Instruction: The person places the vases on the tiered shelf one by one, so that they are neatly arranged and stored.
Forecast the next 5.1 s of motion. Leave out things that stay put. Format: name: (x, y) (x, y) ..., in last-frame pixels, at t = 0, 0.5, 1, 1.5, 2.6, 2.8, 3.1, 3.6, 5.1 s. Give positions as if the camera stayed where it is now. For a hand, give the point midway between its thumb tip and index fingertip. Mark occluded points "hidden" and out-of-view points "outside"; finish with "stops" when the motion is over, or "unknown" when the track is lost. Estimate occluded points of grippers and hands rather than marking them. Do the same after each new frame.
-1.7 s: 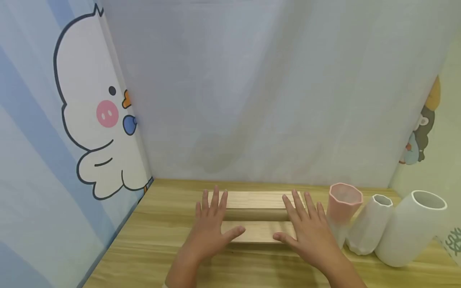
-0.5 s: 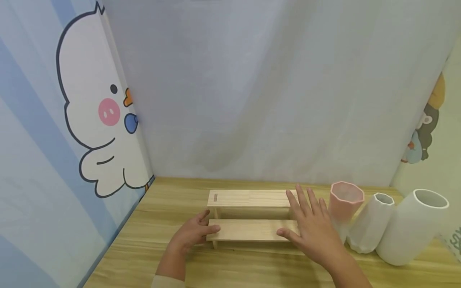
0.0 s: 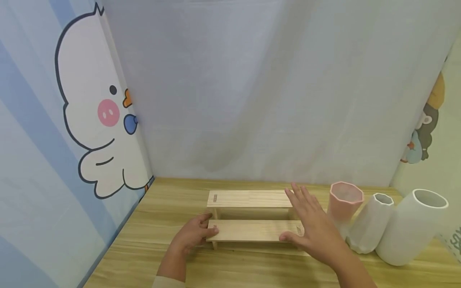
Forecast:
right hand: (277, 209) (296, 207) (354, 195) (419, 187) (418, 188) (413, 188) (409, 189) (401, 191) (411, 192)

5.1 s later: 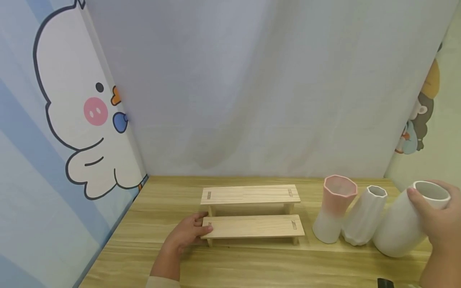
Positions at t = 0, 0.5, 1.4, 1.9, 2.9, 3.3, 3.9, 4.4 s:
tall smooth white vase: (407, 221) (417, 222) (425, 226) (421, 229) (369, 225) (345, 225) (324, 226) (316, 227)
right hand: (405, 185) (415, 183) (427, 182) (421, 185) (364, 186) (338, 188) (315, 190) (308, 192)

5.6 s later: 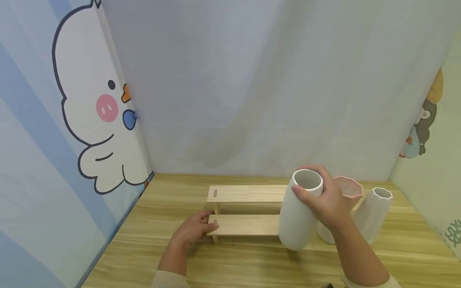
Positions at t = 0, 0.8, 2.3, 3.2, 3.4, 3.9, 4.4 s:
tall smooth white vase: (300, 210) (285, 200) (260, 192) (249, 192) (247, 192) (241, 194) (235, 195)
right hand: (290, 176) (276, 165) (250, 159) (238, 160) (236, 160) (230, 161) (224, 163)

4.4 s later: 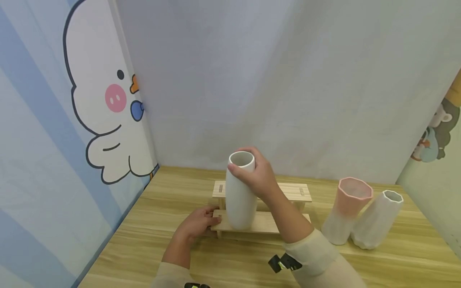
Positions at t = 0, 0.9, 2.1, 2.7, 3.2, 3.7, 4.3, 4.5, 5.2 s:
tall smooth white vase: (241, 191) (234, 192) stops
right hand: (230, 159) (223, 160) (219, 163) (220, 163) (221, 164) (221, 163) (226, 155) (233, 152) (263, 163)

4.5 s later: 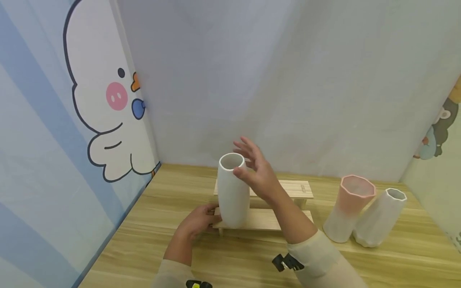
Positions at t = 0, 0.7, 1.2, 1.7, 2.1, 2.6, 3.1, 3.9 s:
right hand: (234, 151) (265, 162) (289, 173) (310, 179) (322, 179) (332, 182) (364, 177) (403, 176)

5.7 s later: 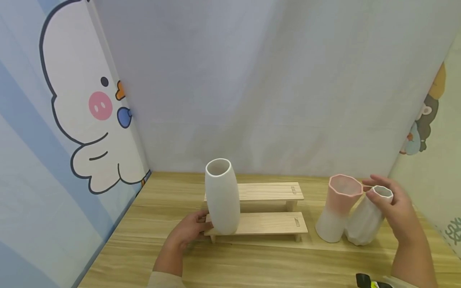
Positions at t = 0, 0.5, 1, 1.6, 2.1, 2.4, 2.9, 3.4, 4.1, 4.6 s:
small ribbed white vase: (368, 217) (368, 217) (368, 217) (368, 217) (374, 216) (378, 215) (385, 214) (385, 215) (368, 219) (353, 218)
right hand: (358, 183) (354, 186) (355, 188) (356, 189) (364, 188) (367, 186) (373, 185) (373, 185) (356, 186) (340, 187)

